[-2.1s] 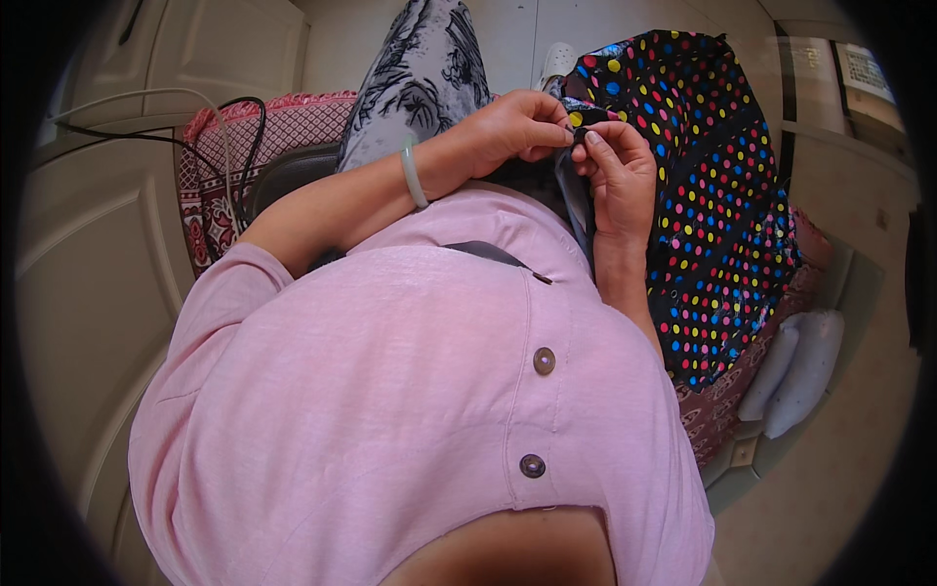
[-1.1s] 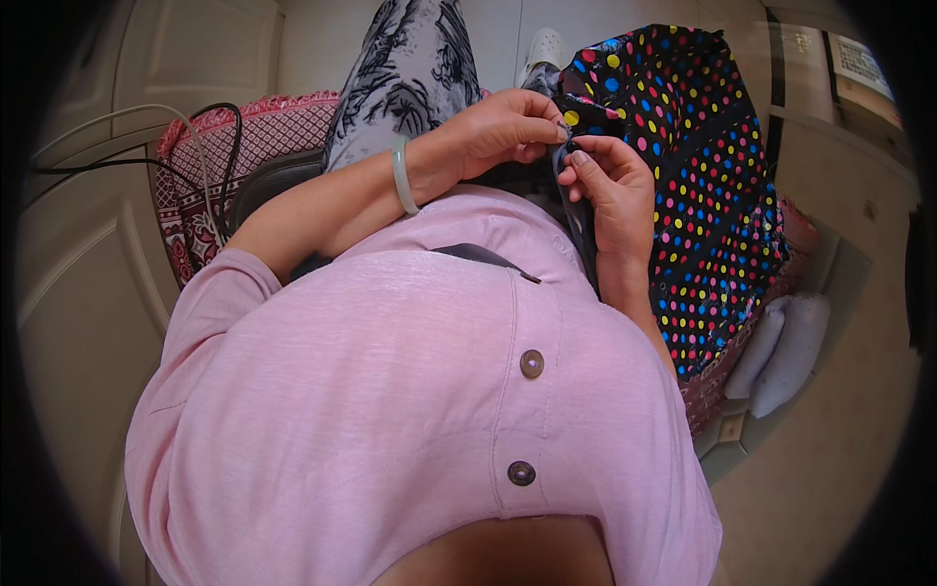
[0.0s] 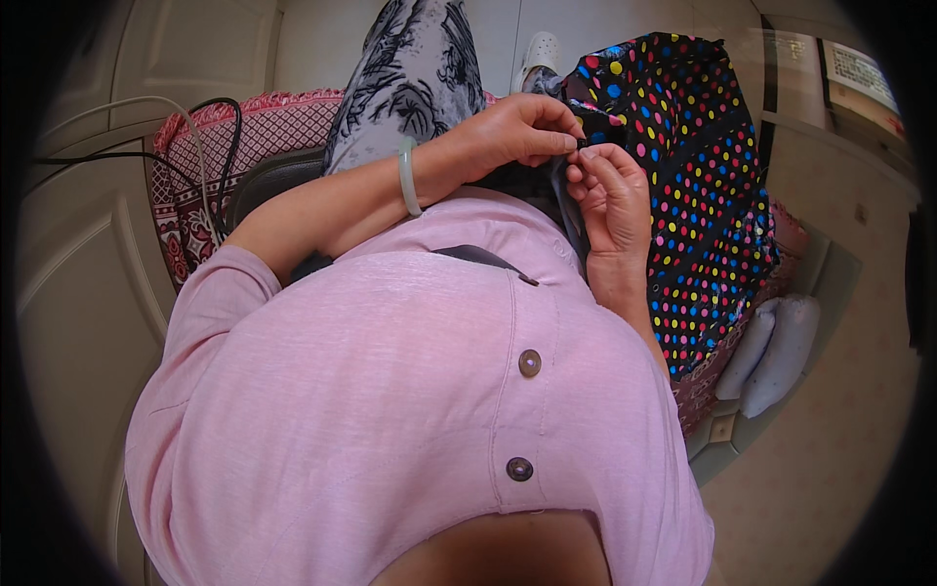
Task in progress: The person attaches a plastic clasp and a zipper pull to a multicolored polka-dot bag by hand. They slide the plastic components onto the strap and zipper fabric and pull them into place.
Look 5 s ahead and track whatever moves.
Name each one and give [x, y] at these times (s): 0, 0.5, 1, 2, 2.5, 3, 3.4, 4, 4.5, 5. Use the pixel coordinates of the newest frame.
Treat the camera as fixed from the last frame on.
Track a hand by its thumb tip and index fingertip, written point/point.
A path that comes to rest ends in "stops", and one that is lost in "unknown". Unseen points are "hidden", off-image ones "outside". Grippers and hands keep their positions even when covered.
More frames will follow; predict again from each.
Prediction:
left hand: [579, 142]/[583, 140] [574, 141]/[572, 143] [565, 134]/[567, 134] [569, 149]/[565, 146] [571, 151]/[565, 147] [570, 150]/[564, 148] [569, 152]/[563, 148] [568, 152]/[564, 150] [574, 142]/[568, 147] [576, 132]/[574, 135]
right hand: [587, 151]/[588, 153] [576, 151]/[578, 135] [594, 147]/[592, 133] [584, 147]/[584, 137] [582, 148]/[583, 139] unknown

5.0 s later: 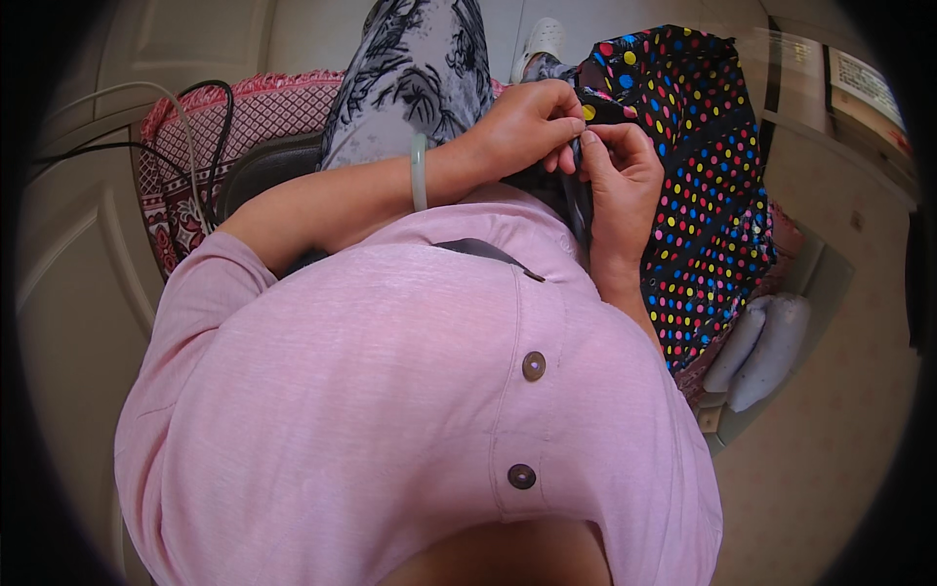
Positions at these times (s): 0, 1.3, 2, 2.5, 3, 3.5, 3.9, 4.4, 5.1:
black polka-dot bag: [700, 182] [698, 174] [698, 172] [696, 168] [697, 168] [697, 166] [695, 163] stops
left hand: [586, 124]/[582, 128] [576, 144]/[571, 142] [579, 139]/[574, 140] [574, 142]/[568, 140] [571, 142]/[564, 140] [572, 121]/[569, 131] stops
right hand: [587, 132]/[587, 134] [596, 131]/[599, 127] [600, 133]/[597, 129] [591, 130]/[590, 128] [584, 129]/[585, 128] [579, 130]/[581, 130] [575, 129]/[580, 130] [592, 129]/[593, 125] [602, 123]/[595, 115]

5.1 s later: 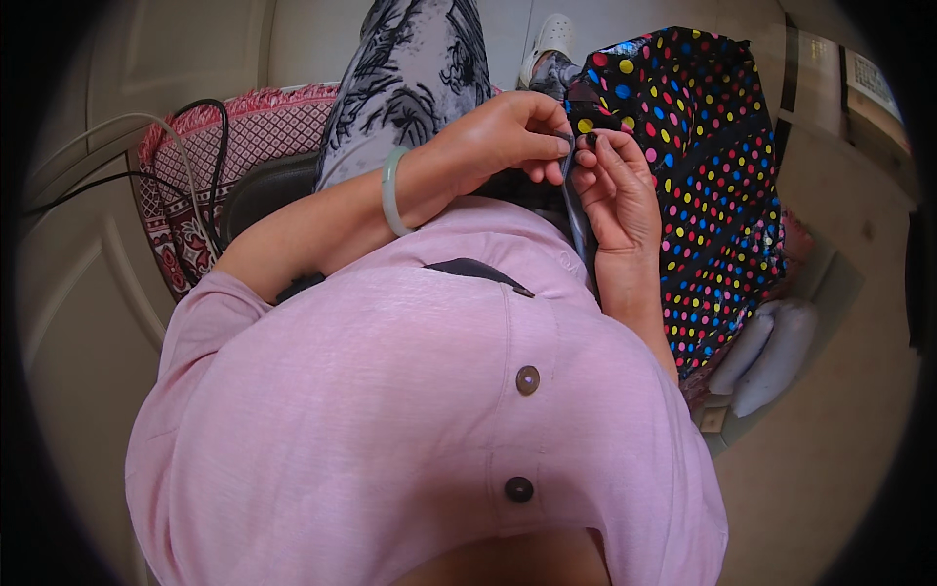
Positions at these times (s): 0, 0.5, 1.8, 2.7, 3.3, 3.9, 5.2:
black polka-dot bag: [706, 183] [710, 189] [696, 241] [697, 240] [697, 241] [695, 241] [703, 240]
left hand: [569, 146]/[569, 145] [578, 147]/[572, 144] [580, 160]/[570, 156] [581, 164]/[574, 156] [580, 156]/[575, 151] [578, 163]/[573, 156] [584, 154]/[580, 153]
right hand: [604, 140]/[598, 131] [602, 141]/[594, 132] [590, 152]/[590, 152] [590, 151]/[589, 151] [592, 154]/[593, 145] [591, 154]/[592, 151] [593, 154]/[593, 153]

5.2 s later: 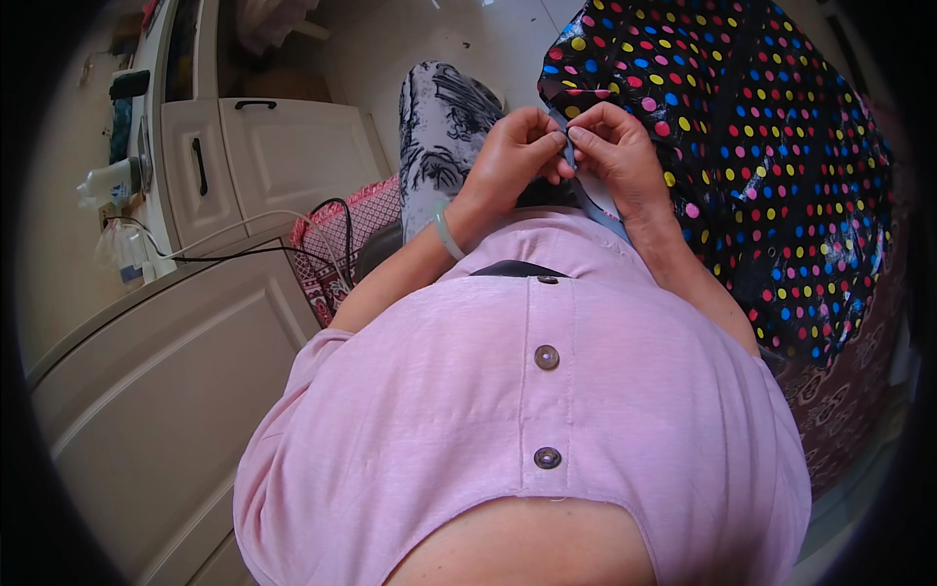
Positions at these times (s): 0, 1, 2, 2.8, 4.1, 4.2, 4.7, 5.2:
black polka-dot bag: [739, 146] [683, 89] [641, 64] [641, 70] [613, 62] [615, 61] [603, 54] [605, 58]
small black zipper pull: [567, 133] [581, 125] [576, 120] [570, 126] [558, 139] [568, 122] [554, 98] [552, 111]
left hand: [561, 132]/[564, 135] [566, 131]/[568, 132] [564, 126]/[565, 131] [567, 131]/[567, 138] [535, 101]/[545, 109] [541, 103]/[549, 107] [543, 109]/[551, 112] [554, 122]/[556, 127]
right hand: [573, 129]/[575, 129] [589, 119]/[587, 114] [583, 112]/[575, 109] [572, 119]/[575, 116] [561, 136]/[564, 132] [570, 119]/[573, 115] [556, 92]/[559, 85] [553, 105]/[554, 100]

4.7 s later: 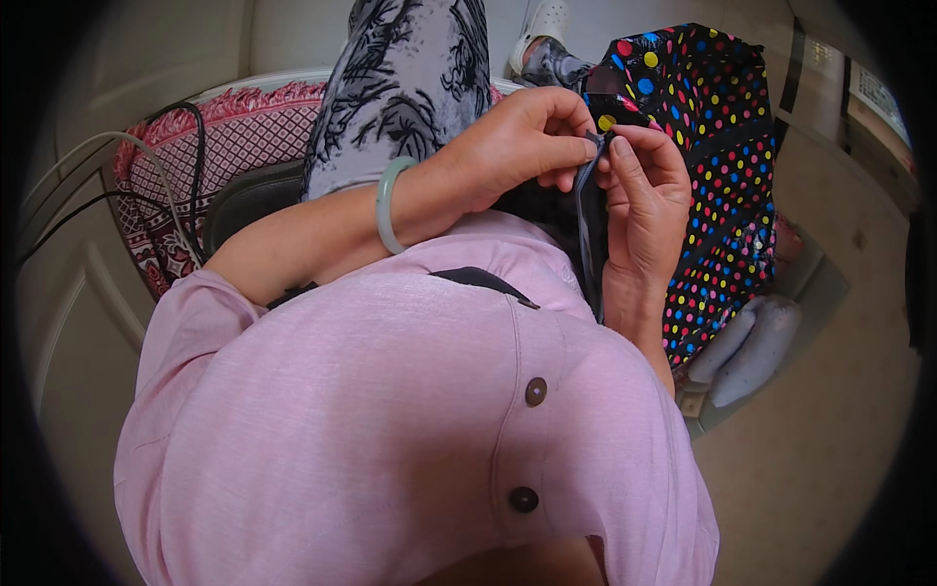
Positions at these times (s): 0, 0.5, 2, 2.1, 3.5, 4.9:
black polka-dot bag: [706, 176] [702, 178] [699, 181] [699, 181] [713, 200] [634, 244]
small black zipper pull: [609, 138] [598, 149] [593, 155] [593, 155] [634, 161] hidden
left hand: [598, 149]/[595, 147] [593, 162]/[584, 161] [591, 154]/[581, 161] [589, 155]/[579, 161] [598, 157]/[603, 144] [633, 95]/[631, 107]
right hand: [621, 139]/[623, 128] [607, 147]/[608, 138] [599, 155]/[600, 149] [600, 156]/[601, 150] [644, 168]/[650, 160] [474, 333]/[480, 327]

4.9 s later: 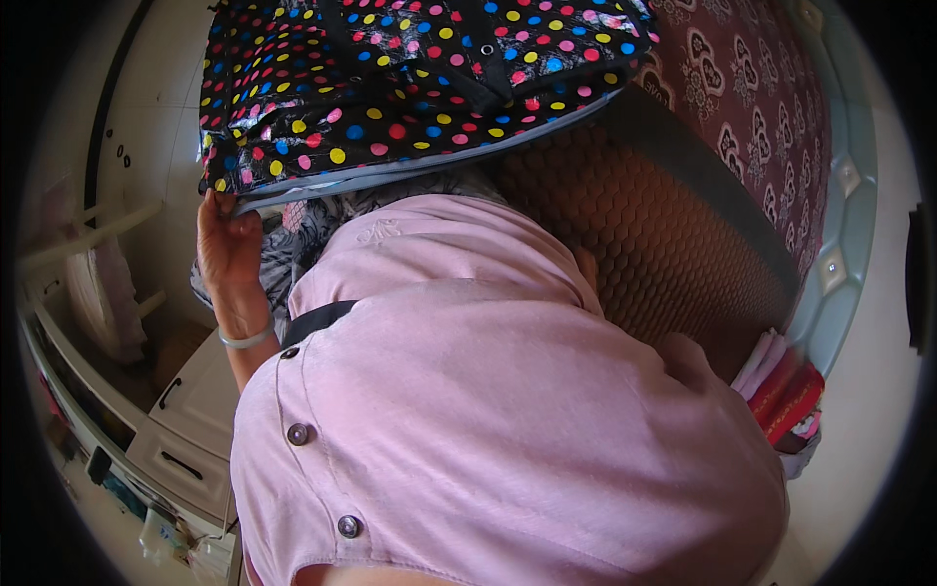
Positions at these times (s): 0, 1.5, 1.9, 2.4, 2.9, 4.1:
black polka-dot bag: [410, 81] [225, 122] [223, 124] [216, 131] [209, 140] [219, 134]
black-handled scissors: hidden [312, 149] [286, 156] [279, 160] [268, 163] [274, 155]
left hand: [208, 195]/[217, 189] [237, 201]/[248, 193] [246, 207]/[250, 195] [242, 208]/[246, 196] [234, 213]/[236, 201] [233, 214]/[242, 204]
right hand: [558, 254]/[560, 242] [340, 194]/[303, 130] [328, 195]/[291, 131] [311, 198]/[296, 139] [297, 197]/[288, 137] [308, 188]/[292, 137]

